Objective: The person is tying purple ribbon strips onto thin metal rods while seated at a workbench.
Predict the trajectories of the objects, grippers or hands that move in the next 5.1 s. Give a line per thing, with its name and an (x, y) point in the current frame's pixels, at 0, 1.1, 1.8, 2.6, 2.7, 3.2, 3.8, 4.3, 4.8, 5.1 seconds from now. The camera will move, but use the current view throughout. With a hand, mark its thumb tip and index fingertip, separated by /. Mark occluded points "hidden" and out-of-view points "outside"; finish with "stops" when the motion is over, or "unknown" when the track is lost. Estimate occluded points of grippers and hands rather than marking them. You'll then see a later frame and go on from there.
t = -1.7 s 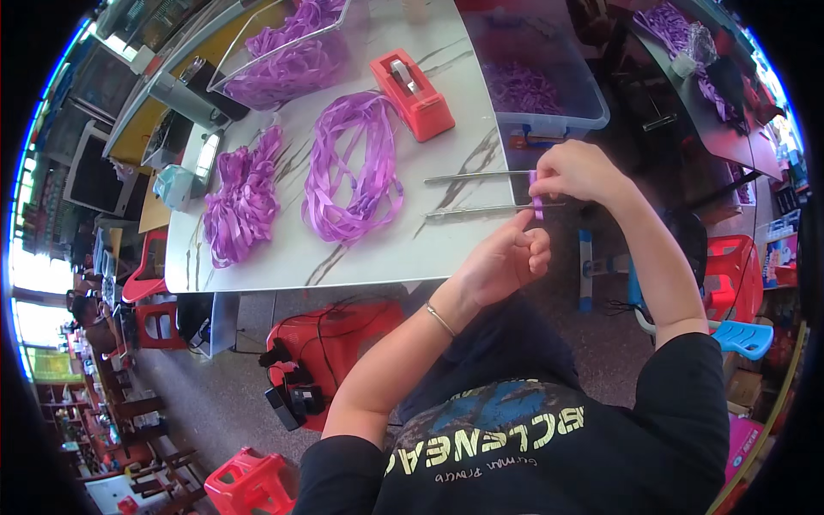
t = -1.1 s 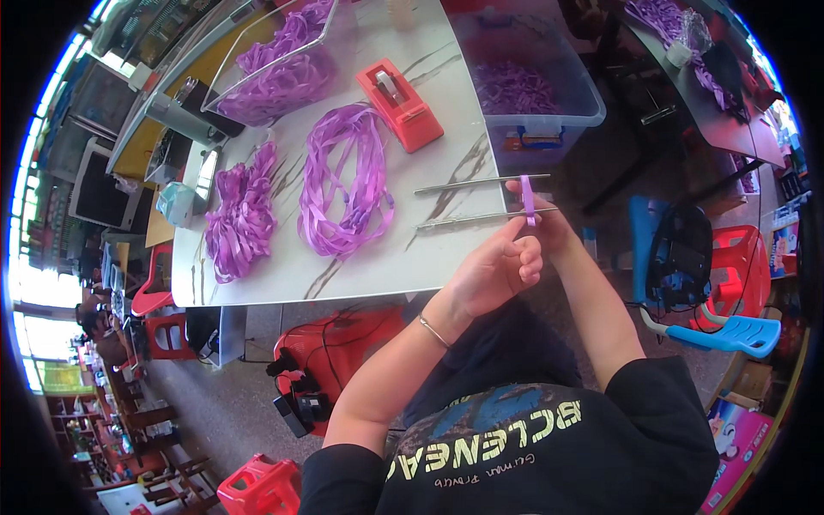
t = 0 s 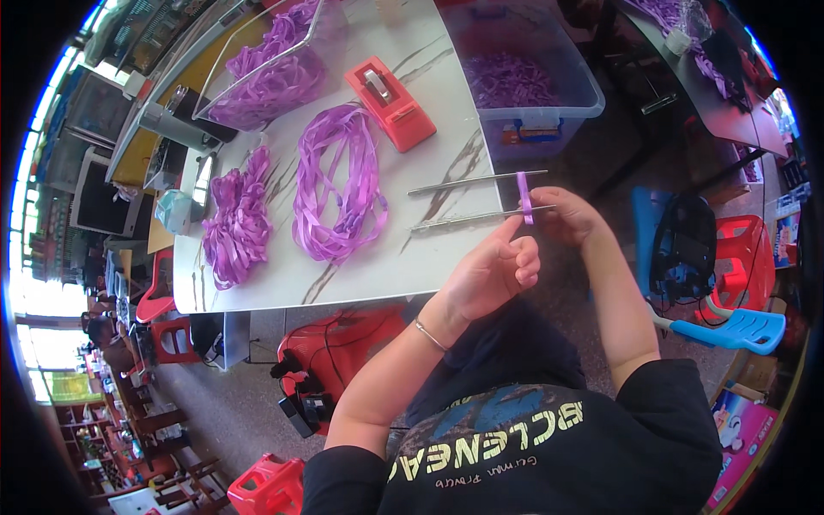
purple ribbon strip: (525, 198) (520, 193) (524, 198) (519, 199) (522, 199) (547, 201) (574, 98) (515, 82) hidden hidden
left hand: (517, 248)/(534, 215) (514, 247)/(533, 215) (518, 247)/(532, 216) (536, 332)/(563, 313) (531, 385)/(566, 369) outside outside (506, 441)/(494, 421) (434, 285)/(420, 269) (437, 292)/(423, 270)
right hand: (528, 193)/(523, 203) (505, 201)/(540, 205) (529, 191)/(536, 196) (518, 189)/(499, 196) (528, 185)/(505, 193) (552, 170)/(547, 184) (569, 99)/(563, 92) (504, 82)/(506, 80) (505, 114)/(508, 115) (489, 115)/(492, 116)

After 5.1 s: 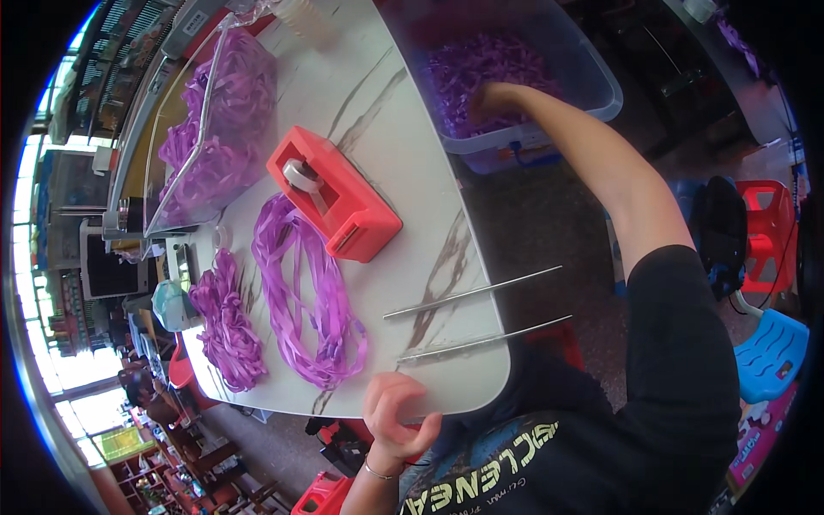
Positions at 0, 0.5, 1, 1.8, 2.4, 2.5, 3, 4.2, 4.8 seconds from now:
purple ribbon strip: hidden hidden hidden hidden hidden hidden hidden (188, 247) (149, 259)
left hand: (436, 406)/(418, 391) (433, 408)/(408, 387) (440, 417)/(406, 385) (429, 400)/(414, 400) (306, 339)/(305, 331) (308, 334)/(304, 325) (365, 349)/(345, 337) (132, 185)/(125, 184) (43, 218)/(58, 209)
right hand: (476, 123)/(479, 122) (457, 96)/(455, 95) (480, 145)/(473, 141) (484, 94)/(488, 100) (453, 414)/(449, 404) (452, 408)/(448, 401) (451, 400)/(449, 394) (449, 403)/(450, 394) (277, 269)/(278, 244)

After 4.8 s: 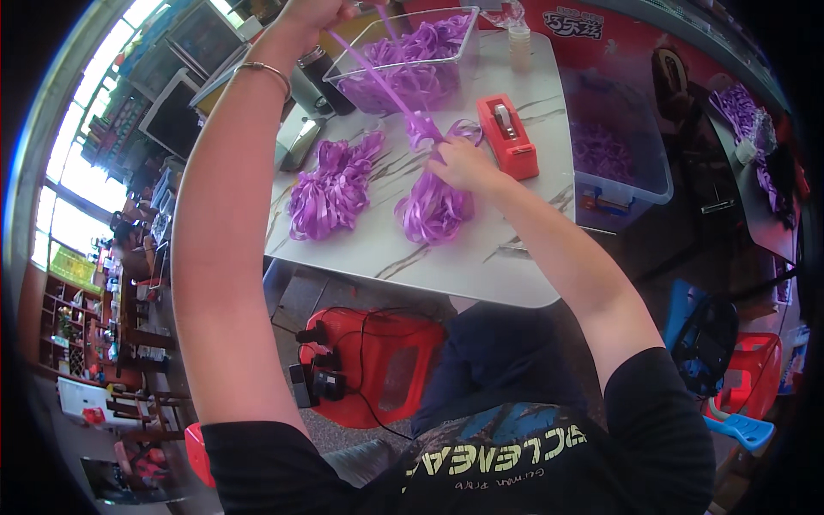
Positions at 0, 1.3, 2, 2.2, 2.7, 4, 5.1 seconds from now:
purple ribbon strip: (380, 75) (601, 280) (605, 270) (598, 274) (617, 284) (592, 295) (585, 244)
left hand: outside (611, 264)/(618, 273) (598, 220)/(610, 232) (579, 209)/(590, 225) (545, 277)/(544, 281) (592, 280)/(593, 291) (587, 227)/(581, 224)
right hand: (424, 163)/(428, 153) (631, 253)/(620, 244) (585, 339)/(574, 343) (595, 352)/(591, 351) (665, 302)/(681, 275) (608, 304)/(608, 298) (585, 253)/(579, 251)

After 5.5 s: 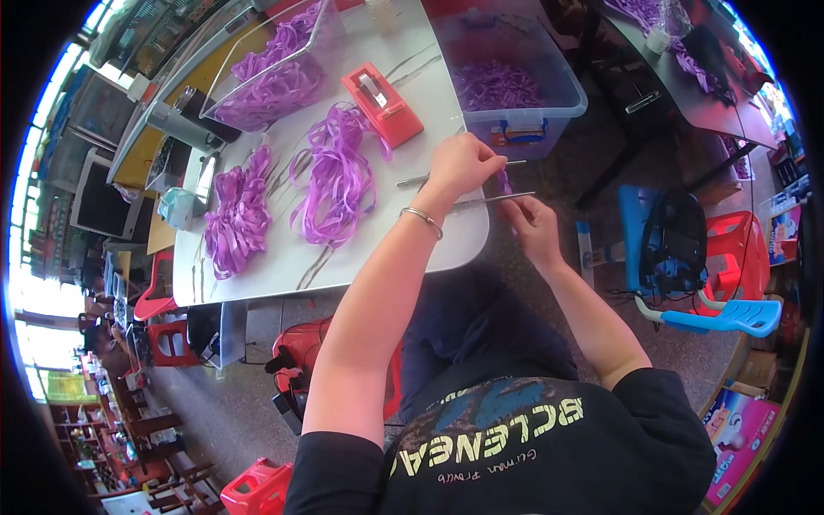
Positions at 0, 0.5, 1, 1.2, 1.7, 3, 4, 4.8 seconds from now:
purple ribbon strip: (505, 188) (516, 267) (520, 270) (519, 272) (521, 273) (516, 191) (503, 164) (506, 184)
left hand: (499, 163)/(494, 167) (498, 158)/(490, 160) (497, 159)/(489, 158) (498, 156)/(489, 156) (499, 158)/(491, 156) (491, 164)/(499, 162) (482, 163)/(490, 162) (498, 165)/(493, 168)
right hand: (508, 203)/(500, 202) (524, 378)/(519, 371) (526, 381)/(521, 374) (526, 385)/(520, 375) (527, 381)/(520, 373) (508, 161)/(502, 173) (501, 122)/(496, 134) (511, 204)/(508, 204)

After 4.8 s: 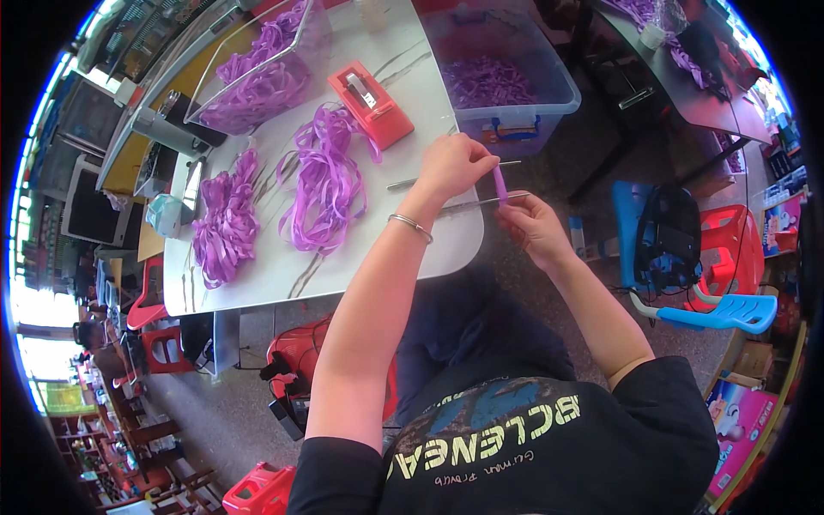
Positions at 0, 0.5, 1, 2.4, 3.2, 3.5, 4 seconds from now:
left hand: (492, 164)/(486, 167) (470, 204)/(498, 215) (466, 195)/(516, 205) (479, 198)/(503, 213) (479, 197)/(505, 210) stops
right hand: (505, 204)/(502, 204) (506, 205)/(502, 211) (508, 207)/(502, 213) (391, 124)/(396, 129) (486, 167)/(494, 166) (503, 181)/(512, 177) (510, 180)/(529, 175)

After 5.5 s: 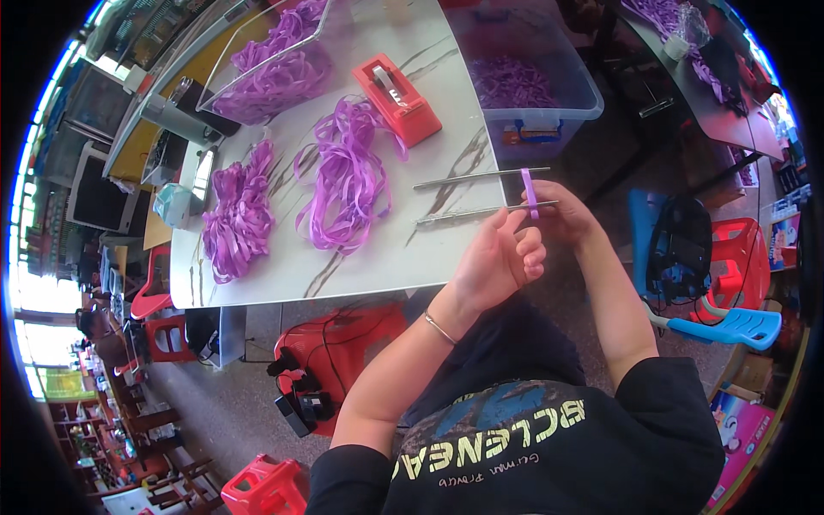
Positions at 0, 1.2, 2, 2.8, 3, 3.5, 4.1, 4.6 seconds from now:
purple ribbon strip: (529, 193) (529, 194) (529, 193) (530, 195) (526, 194) (533, 192) (575, 268) (561, 252)
left hand: (506, 206)/(535, 216) (510, 212)/(538, 216) (511, 213)/(535, 215) (506, 210)/(542, 214) (520, 238)/(542, 223) unknown
right hand: (535, 183)/(528, 194) (526, 193)/(517, 202) (531, 187)/(545, 191) (534, 183)/(514, 188) (529, 171)/(508, 181) (539, 171)/(535, 181) (581, 268)/(552, 225) (563, 269)/(556, 231)

